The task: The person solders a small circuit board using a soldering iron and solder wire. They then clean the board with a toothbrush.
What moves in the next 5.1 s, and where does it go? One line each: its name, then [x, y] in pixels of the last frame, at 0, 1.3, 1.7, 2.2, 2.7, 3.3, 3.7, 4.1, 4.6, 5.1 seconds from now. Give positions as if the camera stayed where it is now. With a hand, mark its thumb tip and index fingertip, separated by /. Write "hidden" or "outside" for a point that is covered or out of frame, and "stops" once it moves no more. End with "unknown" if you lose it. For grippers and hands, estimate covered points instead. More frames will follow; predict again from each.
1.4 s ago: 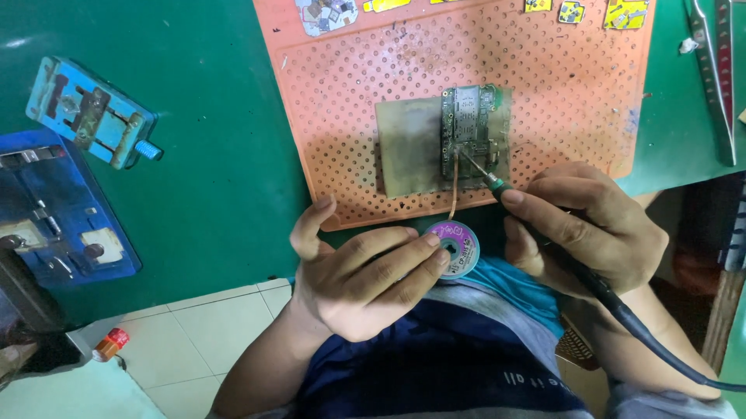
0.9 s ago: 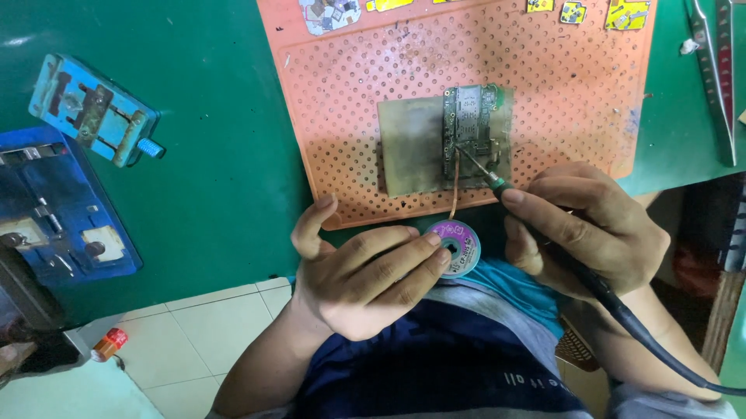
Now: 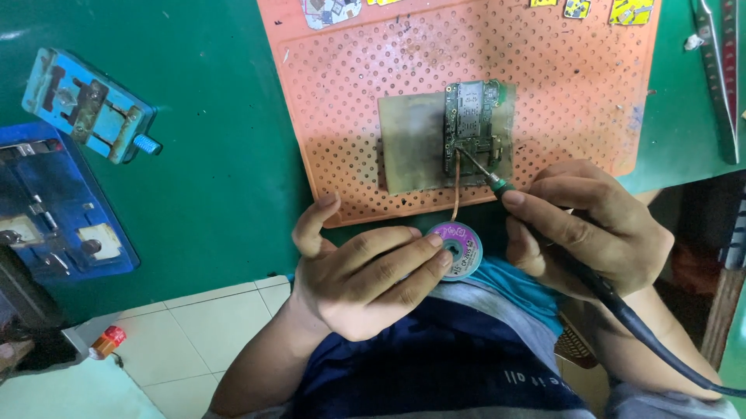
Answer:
left hand: [444, 256]/[442, 264] [445, 257]/[445, 269] [445, 261]/[447, 271] [447, 261]/[445, 272] [448, 259]/[447, 269] [444, 256]/[446, 266] [448, 258]/[448, 267] [449, 251]/[451, 260] [452, 248]/[455, 256] [452, 249]/[458, 253]
right hand: [507, 221]/[508, 202] [508, 224]/[507, 208] [507, 227]/[510, 212] [507, 228]/[509, 211] [507, 230]/[509, 209] [508, 228]/[511, 209] [513, 225]/[515, 208] [511, 221]/[516, 204] [517, 219]/[520, 197] [515, 217]/[523, 195]

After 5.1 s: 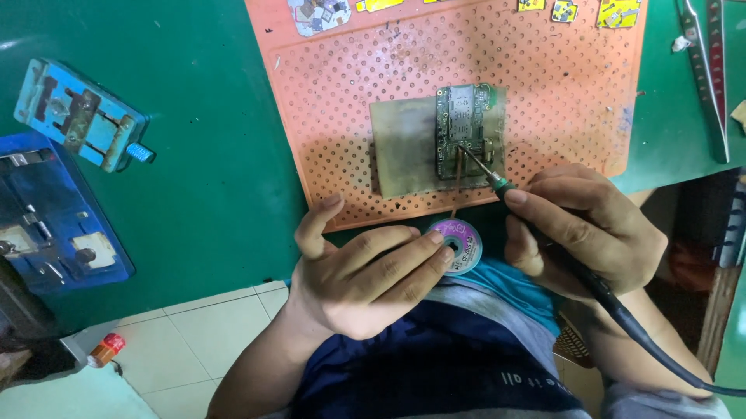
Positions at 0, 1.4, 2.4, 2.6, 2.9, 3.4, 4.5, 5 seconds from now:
green and black soldering iron: [554, 249] [554, 253] [543, 250] [543, 251] [544, 253] [546, 260] stops
purple-labelled spool of copper solder wick: [452, 247] [451, 250] [447, 249] [447, 249] [447, 253] [448, 261] stops
left hand: [445, 252]/[450, 256] [444, 254]/[451, 260] [439, 255]/[444, 260] [441, 256]/[442, 260] [442, 255]/[445, 263] [443, 262]/[442, 272] stops
right hand: [507, 219]/[515, 197] [506, 223]/[512, 203] [496, 216]/[499, 200] [495, 215]/[499, 198] [498, 222]/[499, 205] [500, 230]/[503, 211] [495, 230]/[497, 220] [498, 235]/[502, 218]

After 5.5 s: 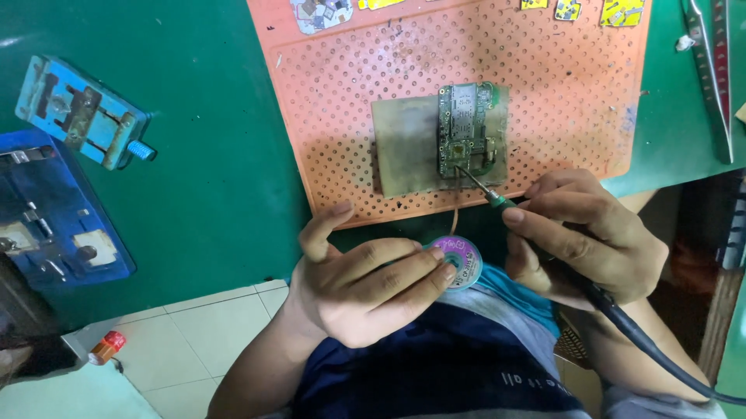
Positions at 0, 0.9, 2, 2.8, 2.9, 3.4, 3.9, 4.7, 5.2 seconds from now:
green and black soldering iron: [556, 265] [565, 262] [554, 268] [571, 177] [537, 160] [575, 175] [580, 240] [572, 208] [557, 258]
purple-labelled spool of copper solder wick: [452, 263] [457, 261] [453, 269] [418, 273] [413, 273] [417, 271] [449, 262] [446, 253] [444, 253]
small green circuit board: [467, 130] [467, 130] [467, 130] [471, 140] [469, 139] [480, 160] [480, 160] [482, 167] [482, 168]
left hand: [449, 268]/[447, 276] [451, 265]/[453, 275] [444, 272]/[445, 283] [408, 285]/[406, 291] [407, 295]/[402, 291] [407, 288]/[406, 286] [438, 268]/[448, 271] [444, 258]/[445, 262] [442, 258]/[444, 264]
right hand: [505, 233]/[510, 219] [513, 231]/[518, 217] [502, 238]/[505, 222] [487, 184]/[516, 142] [463, 192]/[493, 129] [450, 220]/[559, 138] [543, 247]/[546, 199] [531, 212]/[535, 184] [513, 237]/[509, 209]

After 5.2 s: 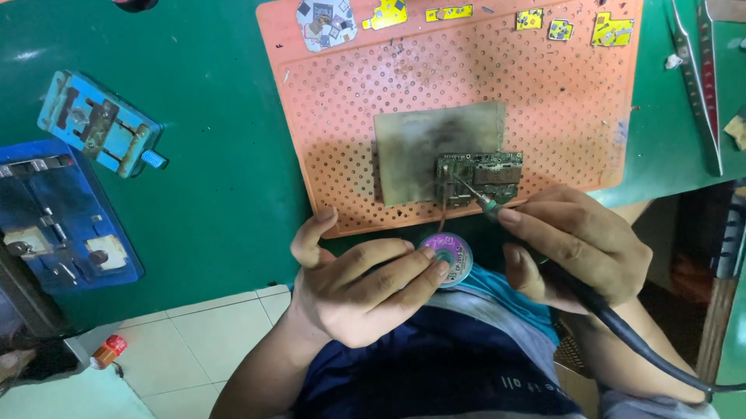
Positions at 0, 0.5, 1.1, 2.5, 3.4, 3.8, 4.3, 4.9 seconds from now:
green and black soldering iron: [550, 265] [542, 268] [537, 271] [538, 266] [533, 266] [534, 268] [534, 273] [533, 278]
purple-labelled spool of copper solder wick: [443, 260] [443, 261] [442, 266] [444, 263] [443, 265] [444, 268] [443, 273] [443, 279]
left hand: [441, 264]/[443, 270] [440, 268]/[438, 273] [438, 273]/[436, 278] [437, 269]/[439, 276] [439, 271]/[435, 279] [437, 275]/[438, 279] [437, 276]/[439, 285] [435, 286]/[435, 290]
right hand: [508, 245]/[505, 218] [497, 239]/[495, 217] [496, 237]/[491, 223] [494, 236]/[493, 217] [495, 238]/[488, 220] [493, 234]/[487, 221] [494, 242]/[488, 225] [495, 244]/[488, 235]

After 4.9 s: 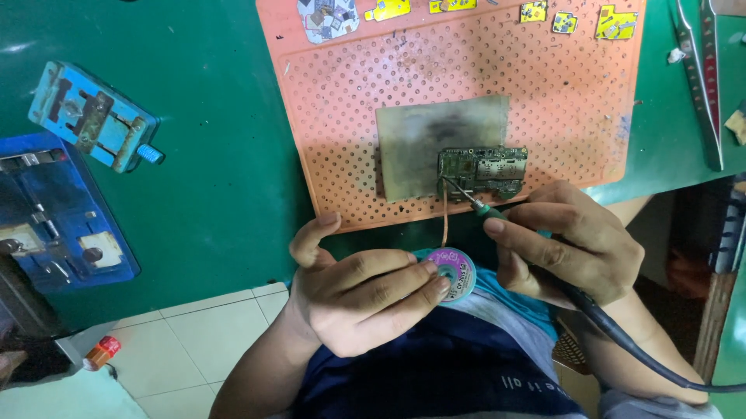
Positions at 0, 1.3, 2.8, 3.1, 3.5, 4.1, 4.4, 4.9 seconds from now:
left hand: [438, 282]/[438, 285] [445, 277]/[444, 285] [441, 270]/[443, 276] [445, 267]/[445, 273] [444, 274]/[444, 283] [444, 270]/[444, 282] [448, 276]/[447, 286] [442, 272]/[447, 279]
right hand: [499, 239]/[491, 230] [498, 241]/[492, 227] [496, 239]/[490, 222] [499, 237]/[493, 217] [502, 236]/[493, 228] [505, 232]/[499, 221] [510, 237]/[501, 226] [507, 230]/[503, 218]

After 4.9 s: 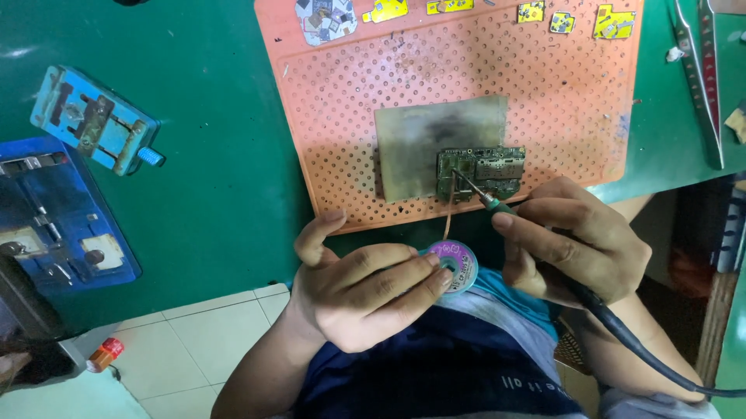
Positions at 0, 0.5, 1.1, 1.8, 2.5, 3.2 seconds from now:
left hand: [440, 272]/[445, 279] [444, 263]/[448, 271] [440, 271]/[449, 279] [450, 261]/[451, 270] [449, 262]/[452, 270] [452, 269]/[452, 280]

